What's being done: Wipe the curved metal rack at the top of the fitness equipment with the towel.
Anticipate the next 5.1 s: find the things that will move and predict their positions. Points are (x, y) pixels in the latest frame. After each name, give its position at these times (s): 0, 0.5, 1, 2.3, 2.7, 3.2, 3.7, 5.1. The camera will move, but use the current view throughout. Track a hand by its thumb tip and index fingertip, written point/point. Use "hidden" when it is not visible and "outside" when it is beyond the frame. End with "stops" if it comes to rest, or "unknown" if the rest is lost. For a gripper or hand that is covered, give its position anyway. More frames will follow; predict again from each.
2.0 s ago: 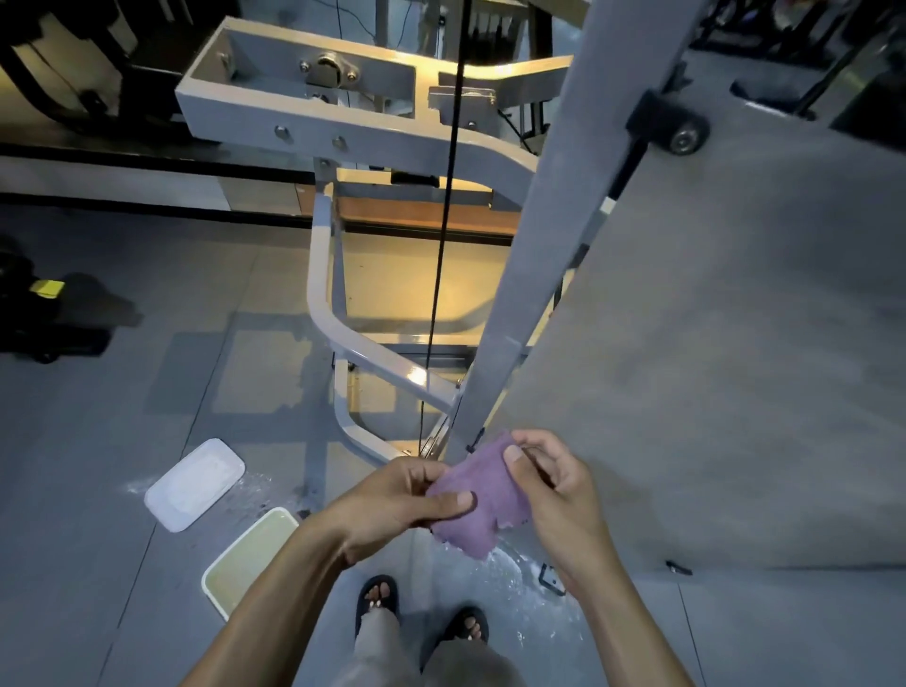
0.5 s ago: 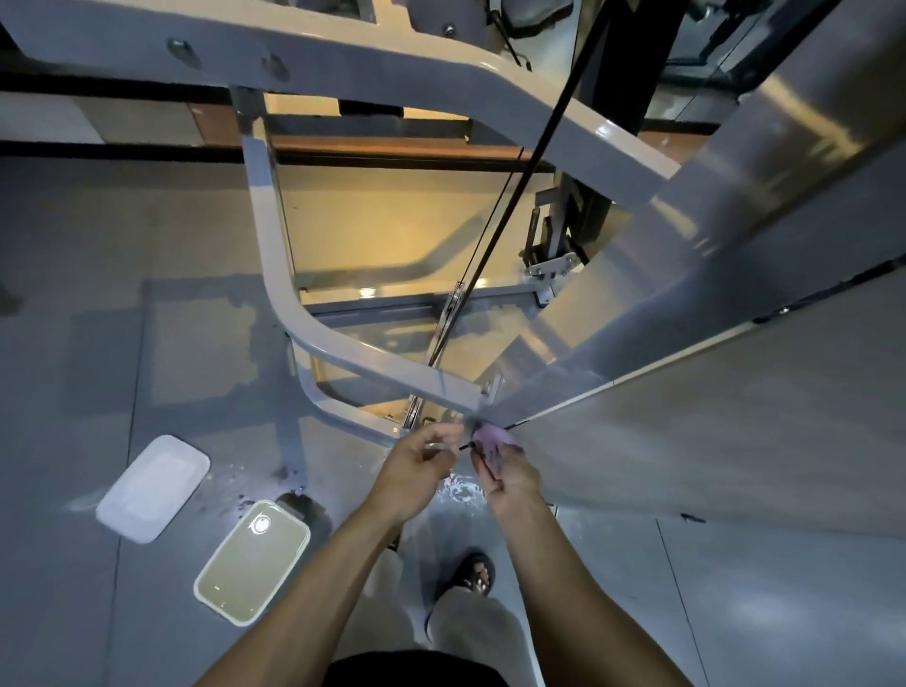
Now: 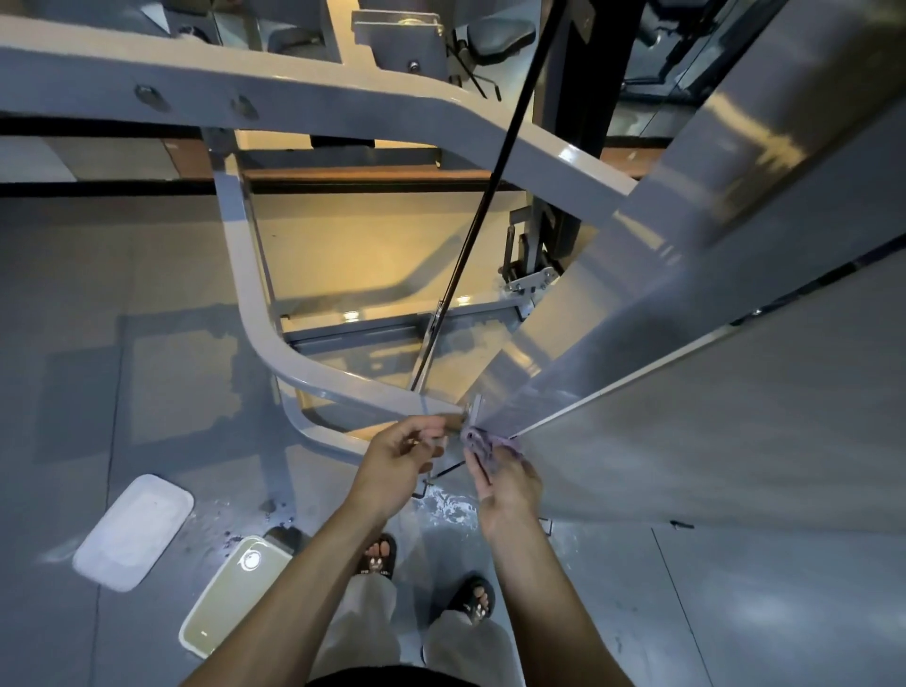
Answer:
purple towel: (483, 446) (498, 429) (530, 423) (543, 426) (556, 408) (596, 386) (650, 347) (847, 223)
left hand: (428, 444)/(440, 427) (446, 427)/(464, 408) (453, 418)/(470, 407) (486, 418)/(510, 400) (491, 412)/(517, 394) (503, 388)/(526, 362) (511, 378)/(537, 342) (559, 316)/(584, 275)
right hand: (488, 443)/(490, 439) (506, 435)/(504, 427) (540, 424)/(526, 419) (560, 416)/(554, 420) (570, 400)/(569, 401) (615, 380)/(610, 383) (677, 343)/(674, 356) (877, 212)/(882, 300)

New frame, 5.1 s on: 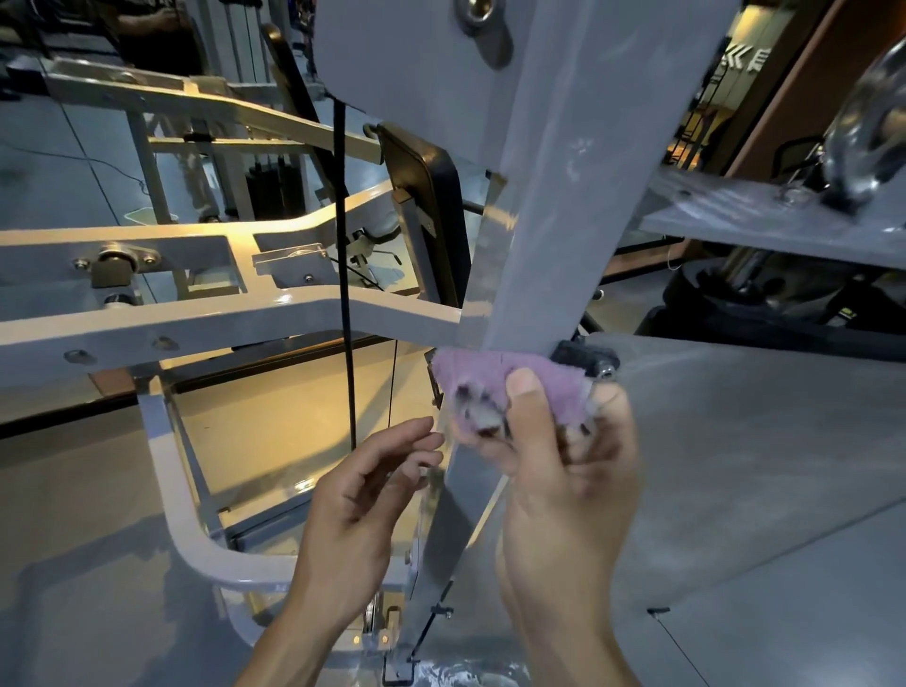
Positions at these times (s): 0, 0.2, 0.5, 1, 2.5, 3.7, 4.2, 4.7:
purple towel: (507, 388) (494, 452) (498, 431) (556, 369) (564, 390) (580, 108) (609, 10) (600, 31)
left hand: (411, 465)/(425, 430) (410, 463)/(428, 421) (430, 436)/(450, 395) (450, 437)/(471, 385) (432, 429)/(467, 395) (438, 364)/(472, 307) (454, 340)/(499, 270) (439, 343)/(513, 275)
right hand: (517, 380)/(539, 423) (507, 429)/(526, 476) (504, 410)/(521, 441) (558, 363)/(613, 399) (573, 420)/(576, 354) (724, 76)/(588, 78) (702, 10)/outside (659, 42)/outside

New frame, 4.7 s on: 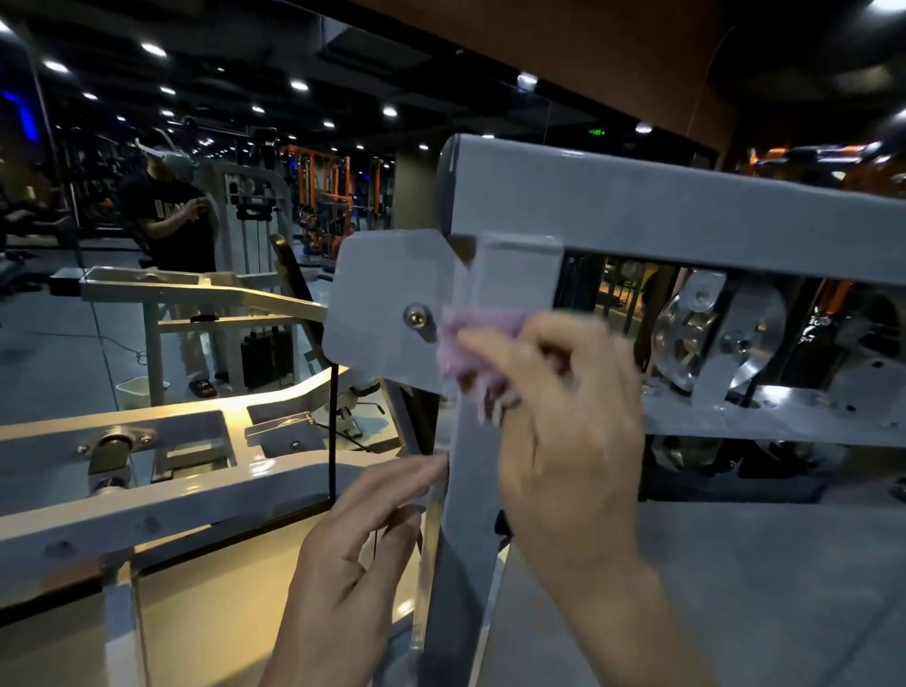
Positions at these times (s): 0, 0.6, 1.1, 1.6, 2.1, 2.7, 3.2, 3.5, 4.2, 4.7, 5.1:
purple towel: (478, 348) (454, 405) (469, 357) (486, 285) (420, 466) (419, 260) (442, 349) (434, 459) (461, 541) (414, 526) (432, 417)
left hand: (408, 521)/(453, 472) (413, 512)/(453, 470) (413, 503)/(455, 470) (410, 510)/(456, 468) (437, 534)/(425, 431) (434, 250)/(425, 274) (443, 340)/(447, 320) (426, 440)/(436, 446) (467, 565)/(457, 515) (430, 520)/(431, 490) (428, 391)/(439, 393)
right hand: (506, 358)/(484, 329) (494, 388)/(453, 377) (513, 369)/(470, 329) (531, 304)/(495, 259) (418, 493)/(420, 436) (532, 434)/(518, 388) (511, 442)/(498, 407) (512, 470)/(494, 446) (589, 481)/(578, 452) (529, 494)/(517, 475) (518, 498)/(508, 477)

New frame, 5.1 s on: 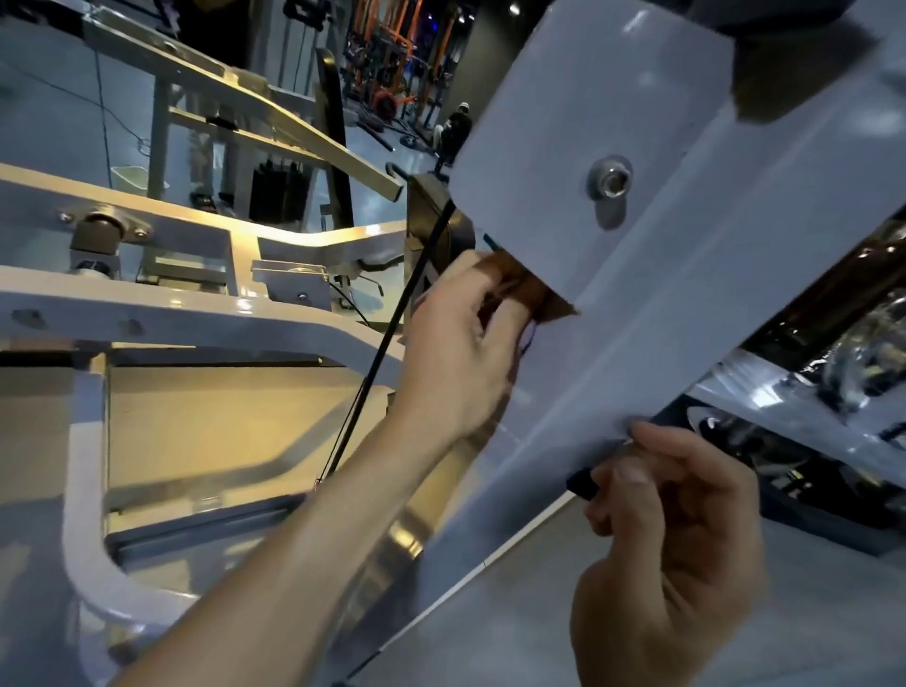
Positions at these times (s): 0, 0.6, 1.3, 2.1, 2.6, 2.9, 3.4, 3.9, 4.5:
purple towel: (521, 326) (522, 415) (472, 399) (609, 385) (517, 456) (436, 492) (417, 513) (453, 489) (413, 497)
left hand: (526, 291)/(545, 300) (507, 426)/(532, 396) (462, 400)/(481, 372) (580, 408)/(586, 365) (494, 468)/(515, 440) (432, 493)/(454, 465) (417, 509)/(438, 490) (444, 491)/(462, 466) (411, 488)/(427, 469)
right hand: (633, 467)/(642, 441) (627, 475)/(628, 436) (611, 480)/(615, 447) (707, 557)/(718, 531) (648, 571)/(637, 543) (586, 558)/(574, 533) (536, 551)/(522, 530) (526, 568)/(509, 549) (504, 566)/(485, 547)

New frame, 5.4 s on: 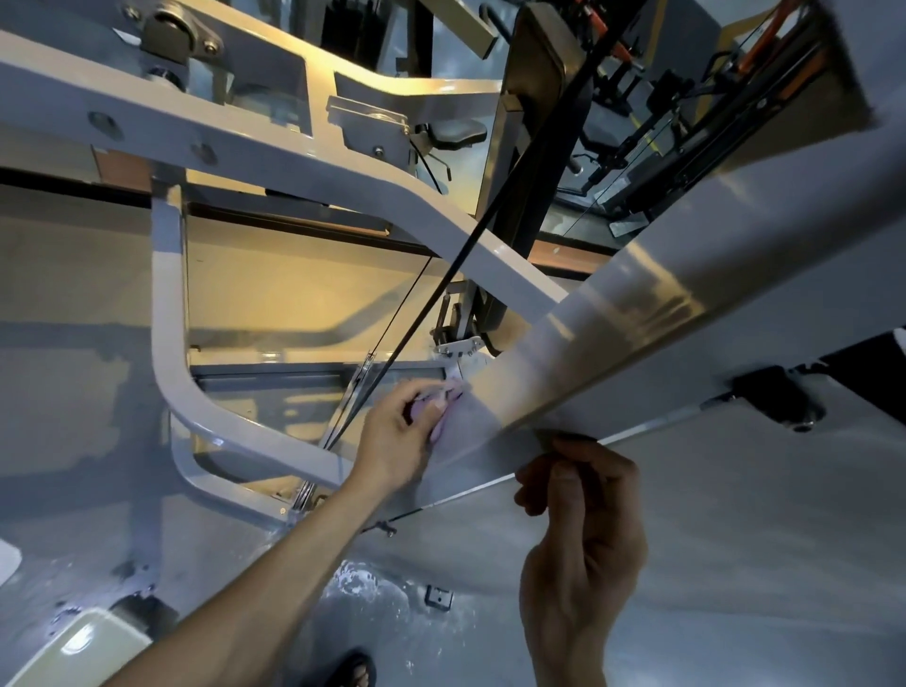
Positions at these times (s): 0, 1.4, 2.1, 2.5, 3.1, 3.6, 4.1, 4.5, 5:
purple towel: (436, 407) (401, 490) (392, 505) (371, 483) (368, 495) (392, 439) (439, 402) (493, 376) (632, 325)
left hand: (443, 400)/(457, 386) (399, 480)/(393, 480) (391, 503)/(386, 497) (371, 484)/(368, 490) (370, 500)/(375, 508) (396, 432)/(391, 445) (440, 387)/(448, 396) (499, 357)/(510, 362) (654, 293)/(666, 308)
right hand: (571, 469)/(560, 451) (543, 514)/(521, 495) (516, 522)/(495, 507) (455, 528)/(441, 508) (423, 534)/(408, 521) (437, 526)/(421, 510) (451, 521)/(440, 505) (486, 493)/(479, 477) (630, 477)/(633, 457)

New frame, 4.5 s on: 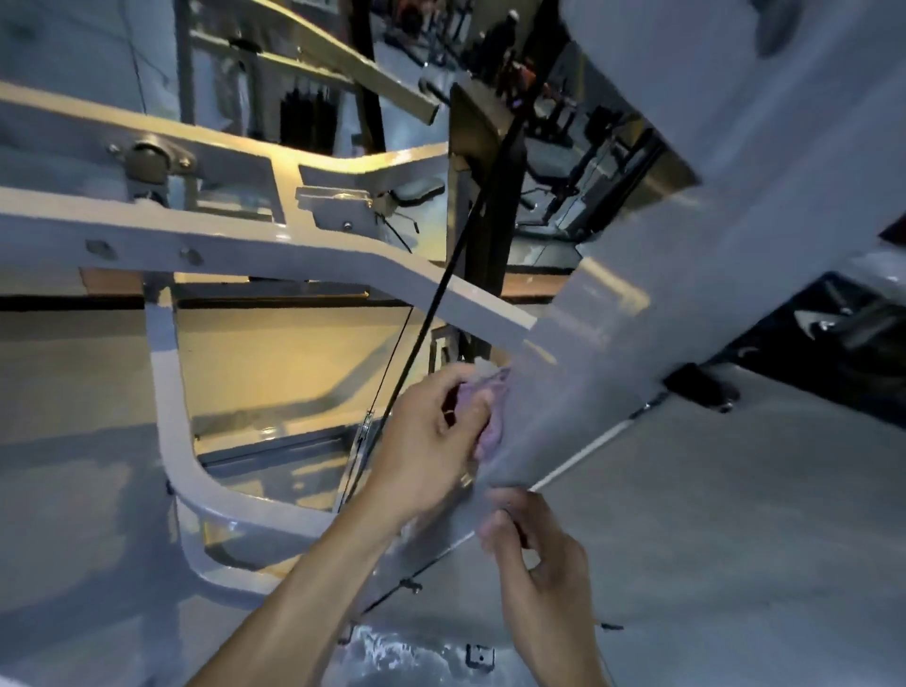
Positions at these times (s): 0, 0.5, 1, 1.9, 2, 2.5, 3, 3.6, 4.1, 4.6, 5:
purple towel: (481, 408) (577, 348) outside outside outside outside outside outside (687, 684) (627, 640) (635, 640)
left hand: (484, 389)/(494, 393) (588, 320)/(601, 329) outside outside outside outside outside outside (752, 661)/(770, 657) (722, 660)/(735, 663) (719, 655)/(724, 652)
right hand: (494, 517)/(485, 503) (605, 475)/(602, 457) (743, 459)/(760, 453) outside unknown

